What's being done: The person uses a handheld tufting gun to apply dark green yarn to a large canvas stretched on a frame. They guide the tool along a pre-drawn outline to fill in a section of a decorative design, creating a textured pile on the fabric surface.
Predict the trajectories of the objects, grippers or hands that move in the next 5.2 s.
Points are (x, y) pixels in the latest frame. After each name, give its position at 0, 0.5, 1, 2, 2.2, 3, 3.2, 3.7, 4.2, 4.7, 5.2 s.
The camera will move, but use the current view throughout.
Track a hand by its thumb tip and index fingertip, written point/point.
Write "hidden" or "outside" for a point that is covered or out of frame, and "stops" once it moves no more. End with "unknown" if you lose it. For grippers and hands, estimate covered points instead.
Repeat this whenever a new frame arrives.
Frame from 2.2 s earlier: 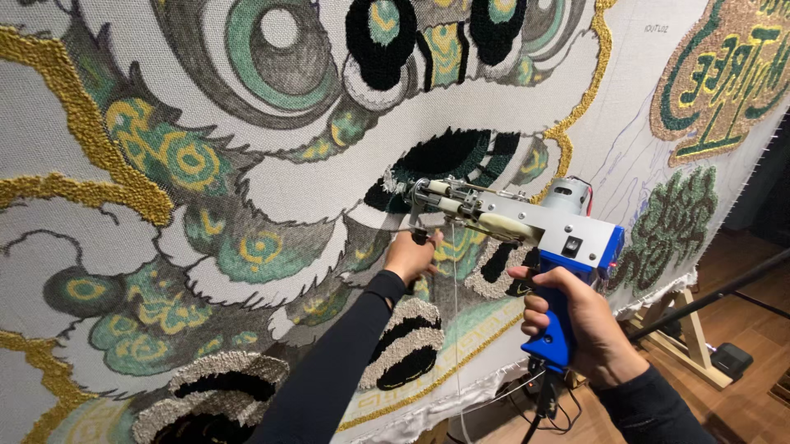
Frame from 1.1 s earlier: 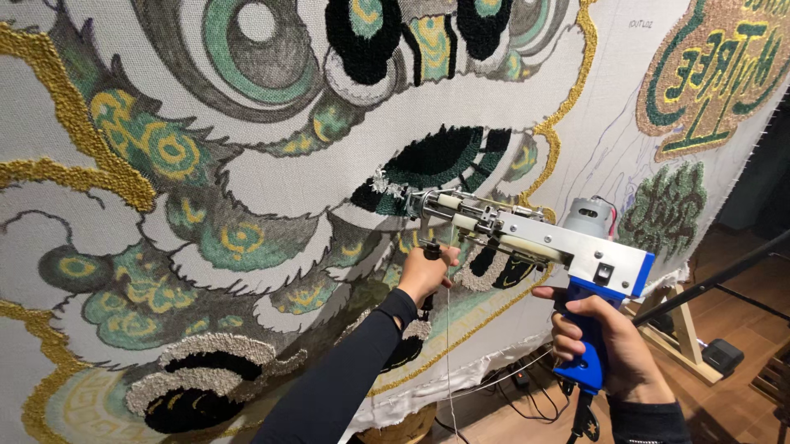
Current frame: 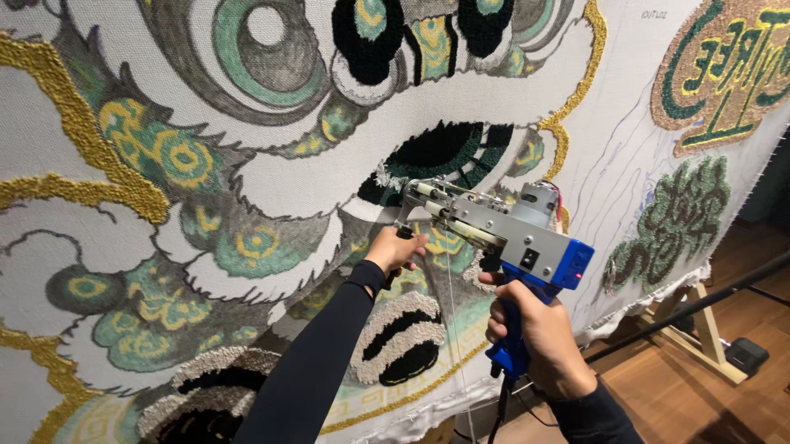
blue and silver tufting gun: (512, 234) (519, 231) (522, 229) (567, 237) (589, 244) (571, 254) (568, 254) (545, 240) (526, 237) stops
left hand: (427, 236)/(421, 245) (429, 230)/(420, 243) (431, 228)/(421, 243) (471, 238)/(467, 232) (481, 248)/(483, 251) (473, 258)/(468, 265) (474, 256)/(470, 262) (458, 245)/(455, 247) (446, 247)/(442, 252) (445, 243)/(439, 250) (445, 235)/(439, 244)
right hand: (504, 288)/(481, 280) (504, 285)/(486, 282) (511, 282)/(495, 282) (576, 296)/(542, 286) (601, 311)/(564, 295) (584, 318)/(548, 303) (581, 315)/(546, 301) (549, 297)/(519, 287) (527, 292)/(508, 288) (526, 290)/(504, 286) (521, 285)/(504, 285)

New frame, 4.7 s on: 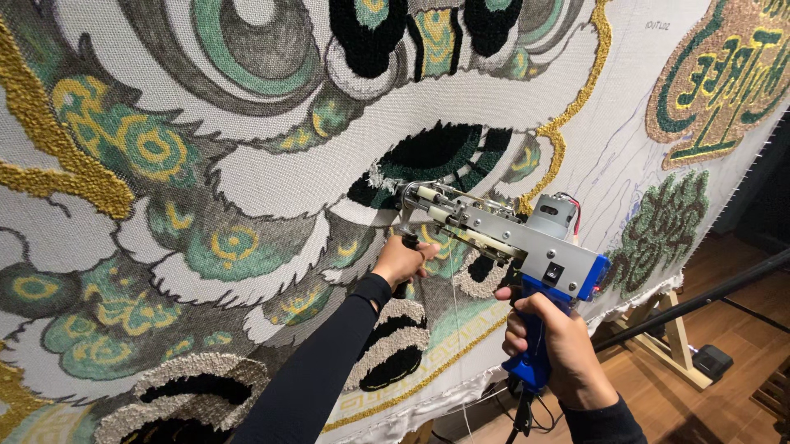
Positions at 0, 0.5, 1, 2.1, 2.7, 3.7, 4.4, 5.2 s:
blue and silver tufting gun: (522, 244) (521, 241) (524, 236) (550, 236) (605, 244) (566, 239) (523, 233) (528, 229)
left hand: (436, 247)/(429, 254) (436, 239)/(429, 248) (438, 238)/(430, 248) (457, 238)/(442, 240) (486, 253)/(485, 260) (468, 256)/(463, 252) (429, 237)/(423, 247) (434, 232)/(426, 245)
right hand: (523, 303)/(499, 298) (518, 297)/(500, 296) (523, 292)/(508, 293) (554, 295)/(522, 287) (634, 312)/(582, 296) (589, 305)/(547, 291) (518, 293)/(502, 294) (526, 290)/(506, 289)

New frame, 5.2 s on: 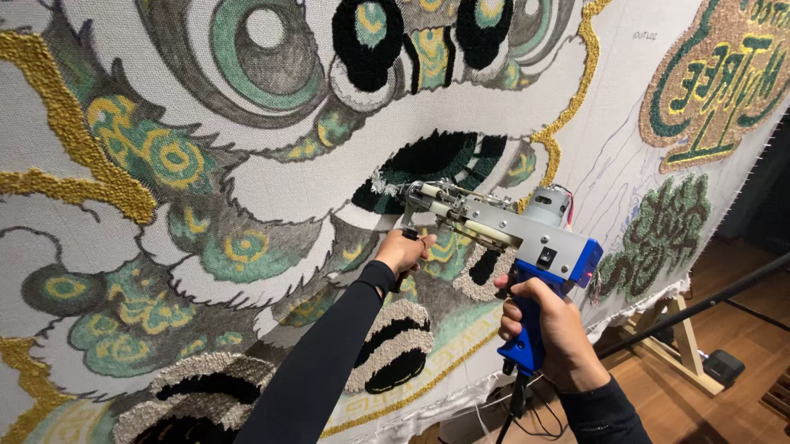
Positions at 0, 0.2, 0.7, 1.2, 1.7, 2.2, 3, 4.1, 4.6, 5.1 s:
blue and silver tufting gun: (521, 232) (522, 232) (526, 234) (528, 236) (539, 237) (585, 243) (568, 253) (513, 240) (521, 236) (527, 237)
left hand: (434, 238)/(427, 250) (435, 237)/(427, 250) (437, 238)/(430, 248) (438, 240)/(430, 250) (449, 243)/(440, 240) (482, 246)/(486, 250) (473, 264)/(473, 266) (429, 241)/(423, 254) (432, 240)/(429, 249) (442, 239)/(437, 245)
right hand: (518, 288)/(500, 288) (519, 287)/(502, 287) (522, 291)/(499, 287) (526, 293)/(500, 290) (544, 293)/(512, 283) (610, 307)/(597, 315) (584, 307)/(582, 330) (509, 294)/(494, 293) (517, 290)/(503, 291) (527, 291)/(499, 287)

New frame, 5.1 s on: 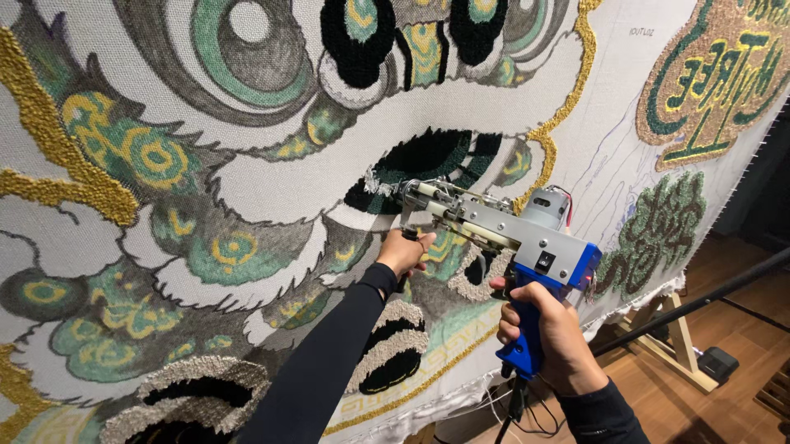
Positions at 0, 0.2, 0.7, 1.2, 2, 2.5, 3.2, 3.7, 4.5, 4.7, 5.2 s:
blue and silver tufting gun: (518, 234) (525, 235) (587, 235) (565, 243) (554, 242) (518, 239) (512, 237) (516, 234) (521, 234) (529, 236) (582, 247)
left hand: (433, 237)/(428, 243) (447, 237)/(441, 235) (481, 244)/(483, 254) (470, 258)/(470, 259) (466, 257)/(465, 257) (442, 249)/(440, 251) (428, 241)/(425, 249) (430, 237)/(428, 243) (435, 238)/(431, 240) (450, 238)/(439, 234) (478, 252)/(478, 261)
right hand: (518, 290)/(490, 286) (529, 290)/(498, 282) (614, 297)/(573, 289) (592, 304)/(551, 295) (579, 304)/(542, 294) (528, 295)/(533, 311) (512, 290)/(496, 293) (516, 289)/(494, 288) (522, 291)/(493, 285) (535, 292)/(503, 284) (609, 309)/(564, 298)

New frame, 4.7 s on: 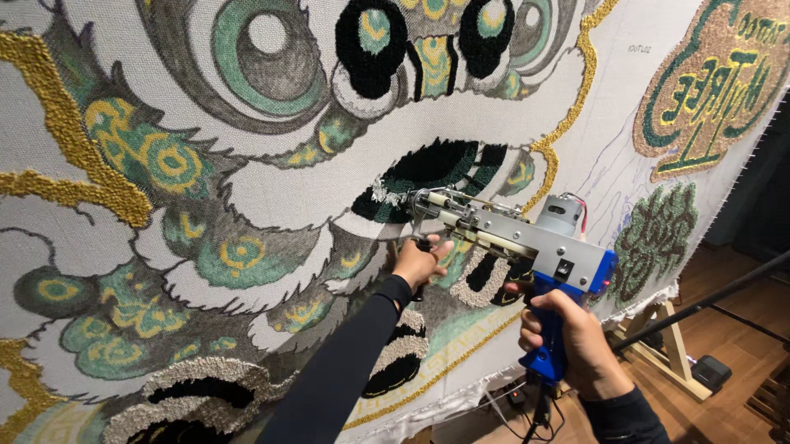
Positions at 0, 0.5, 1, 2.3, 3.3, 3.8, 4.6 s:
blue and silver tufting gun: (531, 243) (583, 255) (569, 254) (514, 254) (520, 237) (528, 238) (592, 253)
left hand: (453, 244)/(441, 240) (480, 259)/(480, 267) (475, 266)/(473, 267) (435, 247)/(435, 248) (438, 235)/(435, 239) (449, 241)/(441, 237) (486, 260)/(483, 262)
right hand: (537, 298)/(506, 290) (610, 316)/(566, 304) (597, 314)/(560, 305) (515, 301)/(511, 313) (524, 287)/(504, 290) (536, 291)/(506, 287) (620, 315)/(574, 302)

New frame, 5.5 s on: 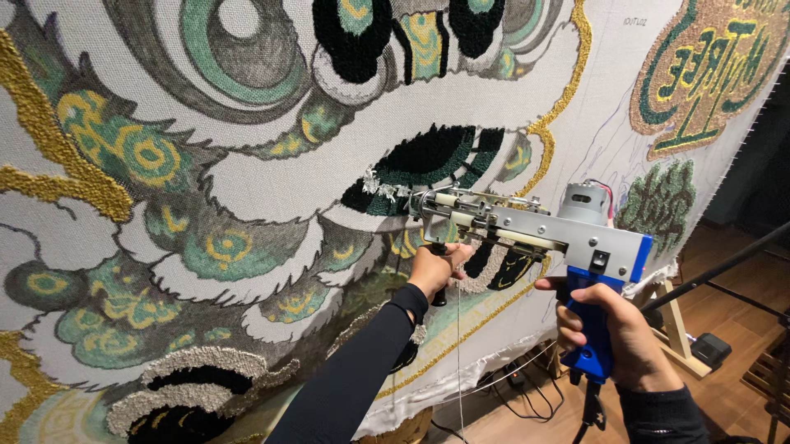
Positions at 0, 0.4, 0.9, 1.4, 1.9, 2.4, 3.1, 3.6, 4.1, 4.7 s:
blue and silver tufting gun: (555, 236) (512, 227) (507, 229) (513, 227) (516, 225) (518, 224) (589, 238) (602, 254) (549, 249) (570, 283)
left hand: (468, 250)/(466, 250) (440, 238)/(440, 241) (423, 235)/(419, 245) (427, 232)/(423, 238) (430, 228)/(427, 236) (433, 226)/(430, 226) (478, 235)/(481, 241) (478, 233)/(476, 236) (433, 251)/(433, 245) (454, 283)/(454, 282)
right hand: (577, 294)/(537, 287) (519, 281)/(516, 293) (509, 281)/(492, 286) (512, 281)/(496, 285) (516, 279)/(501, 284) (521, 280)/(501, 281) (607, 299)/(569, 287) (616, 315)/(566, 297) (573, 279)/(562, 293) (585, 302)/(575, 314)

